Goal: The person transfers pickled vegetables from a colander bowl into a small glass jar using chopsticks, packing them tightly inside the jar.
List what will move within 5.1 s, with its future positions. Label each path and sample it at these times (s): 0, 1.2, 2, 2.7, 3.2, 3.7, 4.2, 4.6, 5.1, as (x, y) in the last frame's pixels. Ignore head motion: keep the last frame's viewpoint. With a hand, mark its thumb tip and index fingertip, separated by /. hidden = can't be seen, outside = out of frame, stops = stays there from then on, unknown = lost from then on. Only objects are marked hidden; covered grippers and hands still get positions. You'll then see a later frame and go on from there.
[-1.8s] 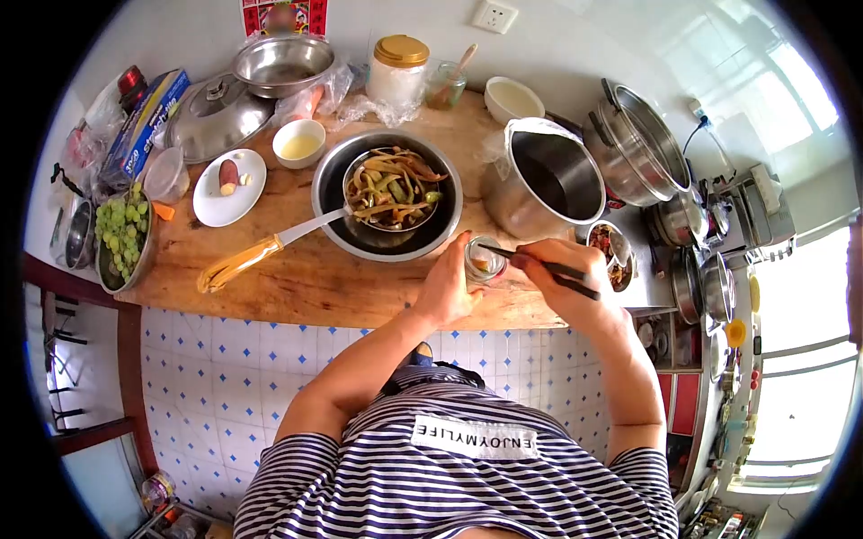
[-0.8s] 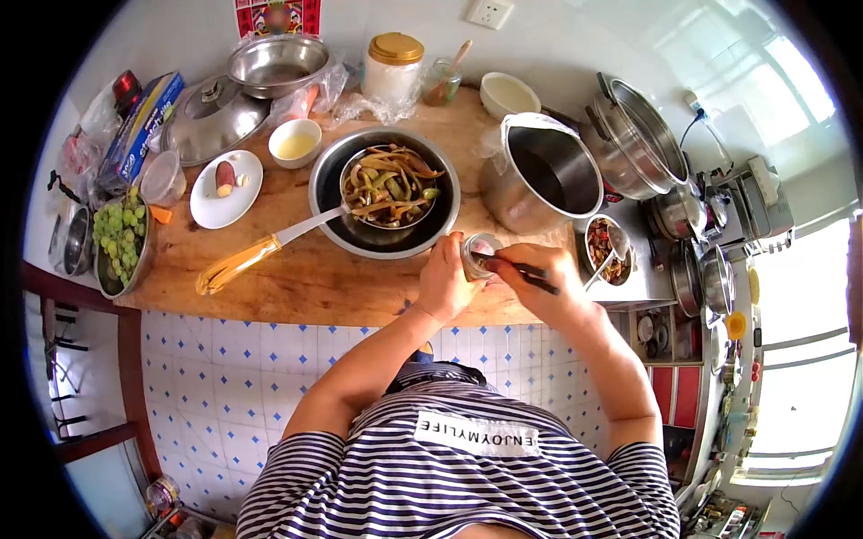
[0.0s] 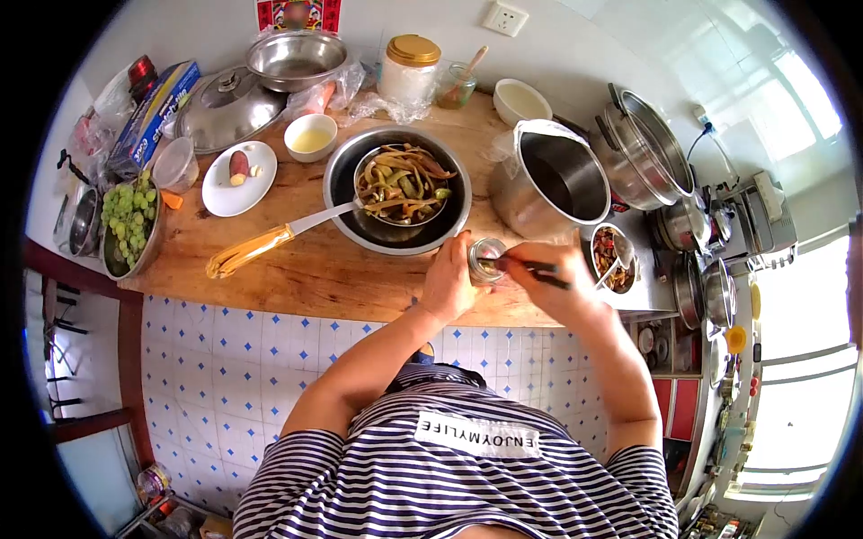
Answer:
small glass jar: (487, 260) (428, 263) (375, 274) (338, 212) (356, 153) (371, 158) (366, 157) (354, 151) (370, 159)
pair of dark chopsticks: (526, 269) (493, 159) (473, 151) (495, 128) (469, 106) (436, 104) (411, 83) (521, 90) (477, 193)
bunch of pickled vegetable strips: hidden hidden (388, 148) (402, 132) (377, 126) (381, 136) (373, 133) (361, 129) (373, 145)
left hand: (482, 281)/(465, 233) (434, 284)/(411, 247) (391, 291)/(359, 258) (348, 241)/(314, 198) (344, 184)/(329, 145) (364, 189)/(348, 140) (370, 185)/(342, 142) (366, 175)/(331, 137) (389, 182)/(360, 140)
right hand: (508, 268)/(506, 267) (515, 132)/(498, 143) (507, 123)/(493, 138) (539, 102)/(517, 118) (490, 66)/(474, 82) (422, 76)/(416, 101) (375, 64)/(389, 93) (546, 38)/(517, 59) (468, 190)/(465, 177)

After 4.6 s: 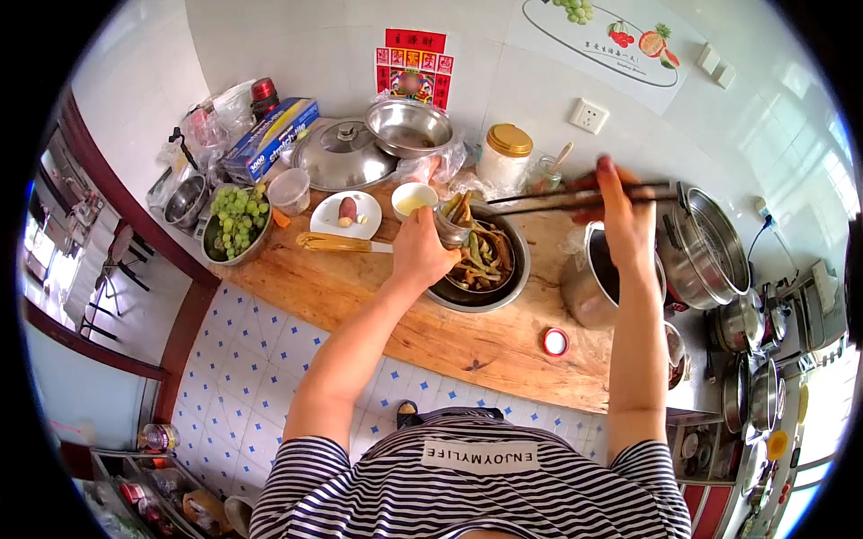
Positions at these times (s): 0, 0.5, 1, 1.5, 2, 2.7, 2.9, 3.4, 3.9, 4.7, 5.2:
small glass jar: (450, 226) (462, 236) (466, 266) (400, 308) (400, 302) (407, 301) stops
pair of dark chopsticks: (580, 199) (538, 278) (539, 277) (450, 336) (430, 313) (421, 330) (437, 321) (431, 313) (413, 324) (413, 310) (427, 315)
bunch of pickled vegetable strips: (458, 210) (466, 227) (471, 259) (393, 306) (386, 302) hidden hidden hidden hidden hidden hidden
left hand: (457, 248)/(434, 211) (474, 258)/(457, 219) (474, 293)/(454, 246) (413, 327)/(389, 296) (416, 317)/(381, 295) (419, 320)/(384, 289) (413, 319)/(382, 283) (415, 318)/(382, 286) stops
right hand: (600, 157)/(580, 172) (531, 275)/(531, 265) (513, 282)/(510, 270) (442, 350)/(438, 334) (417, 315)/(411, 303) (410, 334)/(403, 320) (429, 324)/(420, 309) (421, 316)/(413, 304) (398, 325)/(391, 315) (400, 312)/(397, 304) (411, 317)/(405, 306)

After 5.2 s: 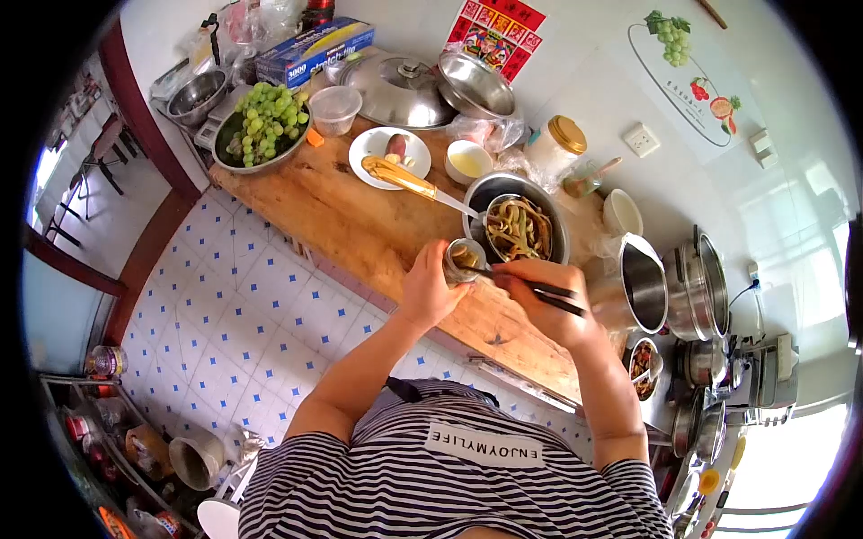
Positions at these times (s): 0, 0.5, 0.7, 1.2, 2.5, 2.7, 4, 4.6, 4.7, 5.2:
small glass jar: (464, 261) (466, 260) (465, 259) (467, 258) (464, 258) (464, 259) (464, 260) (515, 217) (521, 211) (535, 218)
pair of dark chopsticks: (523, 286) (518, 280) (528, 287) (530, 288) (608, 229) (624, 230) (616, 216) (630, 222) (627, 225) (607, 227)
bunch of long brown pickled vegetable strips: hidden hidden hidden hidden (552, 209) (559, 206) (532, 205) (562, 198) (564, 202) (562, 224)
left hand: (467, 284)/(446, 243) (466, 280)/(447, 243) (469, 279)/(449, 235) (471, 277)/(455, 234) (472, 278)/(454, 237) (472, 278)/(453, 237) (468, 286)/(453, 240) (509, 249)/(492, 209) (514, 239)/(498, 202) (523, 241)/(516, 208)
right hand: (503, 283)/(501, 270) (497, 281)/(497, 270) (509, 284)/(511, 267) (515, 286)/(513, 275) (642, 225)/(624, 228) (659, 226)/(640, 228) (658, 210)/(641, 217) (664, 218)/(644, 219) (660, 220)/(640, 221) (623, 202)/(606, 211)

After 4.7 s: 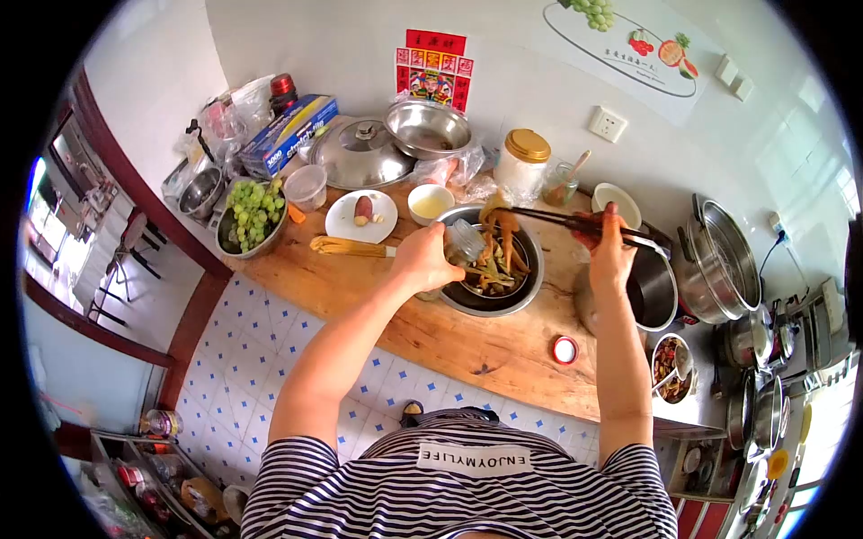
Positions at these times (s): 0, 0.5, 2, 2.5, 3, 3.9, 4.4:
small glass jar: (462, 243) (484, 244) (482, 240) (487, 246) (486, 249) (536, 339) (534, 335)
pair of dark chopsticks: (577, 224) (556, 232) (576, 252) (562, 240) (549, 186) (592, 387) (602, 361)
bunch of long brown pickled vegetable strips: (500, 221) (502, 244) (506, 235) (513, 241) (497, 239) (545, 334) (538, 329)
left hand: (459, 271)/(440, 240) (474, 270)/(461, 240) (473, 271)/(460, 236) (482, 276)/(471, 241) (492, 281)/(482, 243) (541, 361)/(537, 322) (537, 352)/(530, 326)
right hand: (613, 206)/(593, 214) (565, 200)/(552, 216) (593, 243)/(580, 244) (555, 227)/(550, 232) (524, 180)/(521, 183) (581, 386)/(590, 378) (597, 361)/(599, 348)

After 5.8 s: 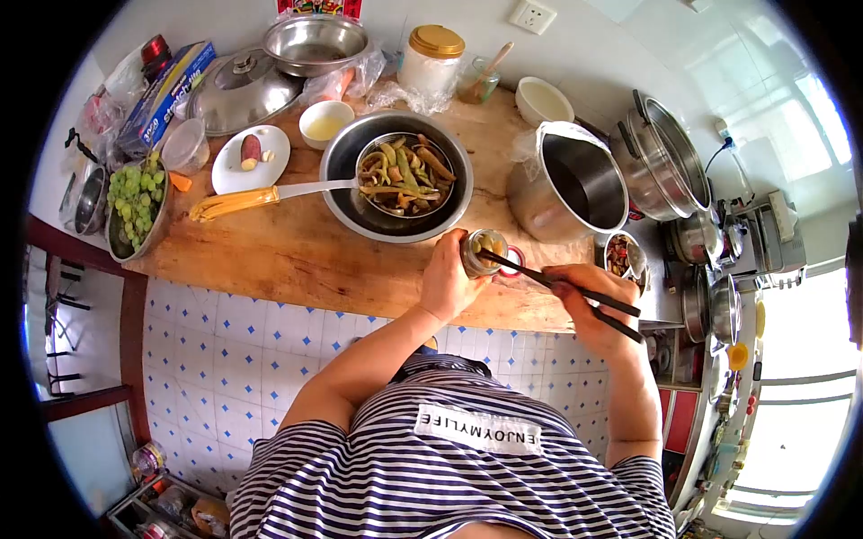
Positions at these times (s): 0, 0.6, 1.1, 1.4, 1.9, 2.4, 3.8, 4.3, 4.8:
pair of dark chopsticks: (560, 288) (545, 280) (537, 291) (566, 290) (538, 289) (537, 291) (543, 295) (549, 293) (562, 289)
left hand: (491, 278)/(467, 232) (486, 278)/(474, 234) (485, 277)/(484, 227) (491, 271)/(484, 225) (497, 274)/(492, 224) (493, 279)/(494, 227) (498, 269)/(489, 217) stops
right hand: (552, 287)/(554, 271) (536, 278)/(533, 267) (527, 291)/(528, 278) (561, 290)/(561, 275) (527, 290)/(529, 273) (526, 286)/(527, 276) (531, 293)/(531, 277) (535, 289)/(536, 278) (547, 289)/(547, 271)

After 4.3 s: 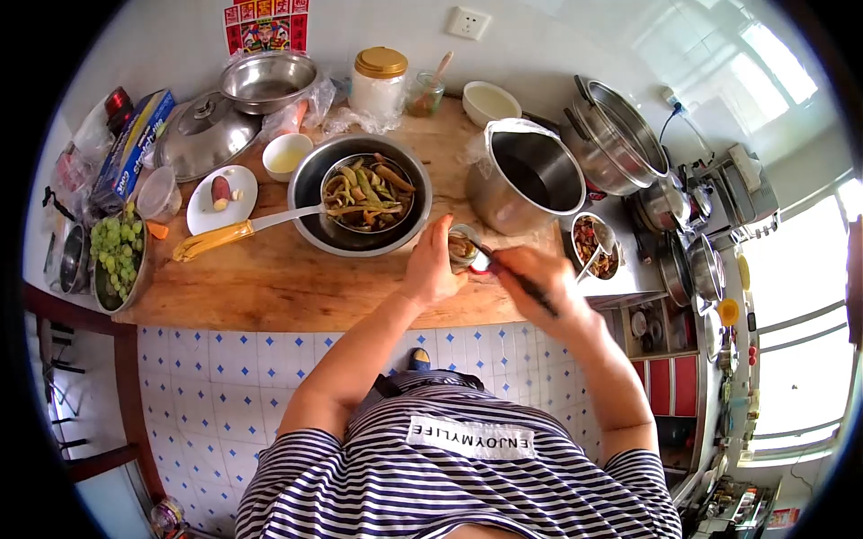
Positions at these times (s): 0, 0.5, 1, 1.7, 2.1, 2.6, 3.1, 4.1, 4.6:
pair of dark chopsticks: (514, 275) (525, 269) (522, 264) (531, 265) (520, 264) (527, 266) (517, 260) (529, 256) (521, 263)
right hand: (499, 274)/(498, 263) (511, 271)/(508, 255) (506, 266)/(504, 253) (519, 264)/(517, 254) (506, 263)/(506, 255) (514, 265)/(511, 254) (506, 258)/(504, 251) (516, 254)/(518, 242) (511, 260)/(507, 253)

